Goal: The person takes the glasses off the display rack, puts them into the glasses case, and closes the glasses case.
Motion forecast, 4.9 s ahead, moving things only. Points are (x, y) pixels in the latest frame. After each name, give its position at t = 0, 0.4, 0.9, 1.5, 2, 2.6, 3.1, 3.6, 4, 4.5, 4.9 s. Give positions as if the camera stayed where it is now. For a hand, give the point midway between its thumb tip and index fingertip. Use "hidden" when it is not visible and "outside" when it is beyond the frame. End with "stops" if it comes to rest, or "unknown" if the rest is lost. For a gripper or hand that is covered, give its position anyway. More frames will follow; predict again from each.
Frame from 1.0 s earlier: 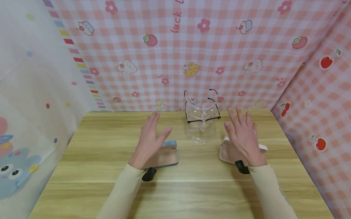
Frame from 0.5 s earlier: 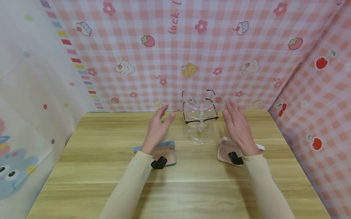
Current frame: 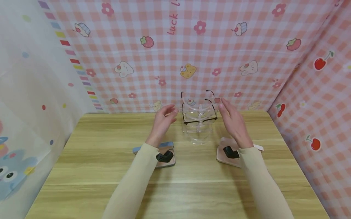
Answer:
thin metal-framed glasses: (199, 111) (199, 111) (199, 112) (200, 112) (198, 117) (191, 123) (185, 127) (182, 129) (181, 130) (180, 131) (179, 133)
left hand: (175, 107) (178, 109) (182, 110) (182, 109) (178, 111) (170, 117) (163, 122) (160, 126) (159, 127) (158, 129) (157, 130)
right hand: (218, 102) (216, 100) (214, 103) (214, 102) (214, 106) (209, 113) (204, 118) (201, 123) (198, 126) (196, 130) (194, 131)

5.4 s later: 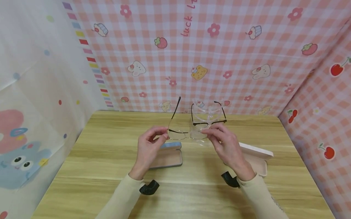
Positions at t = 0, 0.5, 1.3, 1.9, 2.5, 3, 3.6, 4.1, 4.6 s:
thin metal-framed glasses: (189, 134) (187, 135) (186, 135) (186, 136) (184, 139) (179, 142) (170, 149) (165, 154) (162, 158)
left hand: (167, 131) (167, 132) (167, 134) (167, 136) (166, 139) (161, 141) (155, 151) (150, 154) (147, 157)
right hand: (203, 134) (202, 134) (202, 134) (201, 135) (200, 136) (194, 138) (186, 143) (180, 151) (178, 154)

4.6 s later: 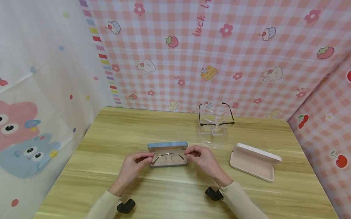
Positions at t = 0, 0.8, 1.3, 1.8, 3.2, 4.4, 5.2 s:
left hand: (153, 155) (153, 152) (154, 154) (154, 154) (146, 142) (153, 147) (153, 151)
right hand: (184, 153) (183, 152) (183, 152) (183, 152) (188, 140) (180, 148) (181, 151)

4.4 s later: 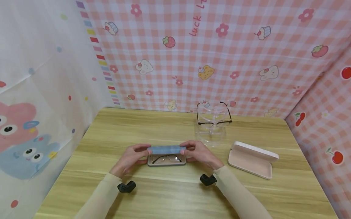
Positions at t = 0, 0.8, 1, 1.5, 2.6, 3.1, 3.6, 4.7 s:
left hand: (152, 147) (152, 151) (152, 151) (152, 152) (152, 148) (161, 141) (172, 136) (189, 121)
right hand: (179, 147) (179, 151) (179, 151) (179, 152) (179, 153) (191, 147) (208, 142) (233, 120)

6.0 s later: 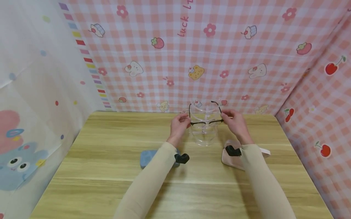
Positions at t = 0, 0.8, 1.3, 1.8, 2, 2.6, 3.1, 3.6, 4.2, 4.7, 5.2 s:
black-framed glasses: (207, 122) (207, 123) (209, 124) (209, 128) (210, 130) (211, 136) (209, 141) (208, 145) (207, 148) (204, 148) (198, 145)
left hand: (189, 117) (189, 117) (190, 118) (190, 121) (190, 122) (190, 127) (189, 132) (188, 135) (186, 138) (184, 140) (178, 138)
right hand: (219, 112) (220, 113) (221, 114) (223, 118) (224, 119) (224, 124) (224, 129) (224, 132) (223, 137) (221, 139) (216, 135)

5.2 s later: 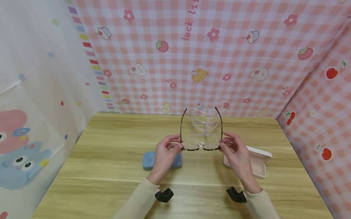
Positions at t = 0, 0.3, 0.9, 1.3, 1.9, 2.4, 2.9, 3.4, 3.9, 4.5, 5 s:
black-framed glasses: (201, 146) (197, 145) (194, 143) (193, 142) (191, 143) (190, 143) (189, 144) (189, 144) (188, 144) stops
left hand: (181, 139) (178, 138) (175, 137) (174, 137) (172, 137) (171, 137) (171, 137) (171, 137) (171, 138) (170, 140) (170, 143)
right hand: (219, 137) (215, 137) (210, 138) (208, 139) (205, 142) (205, 143) (204, 144) (204, 144) stops

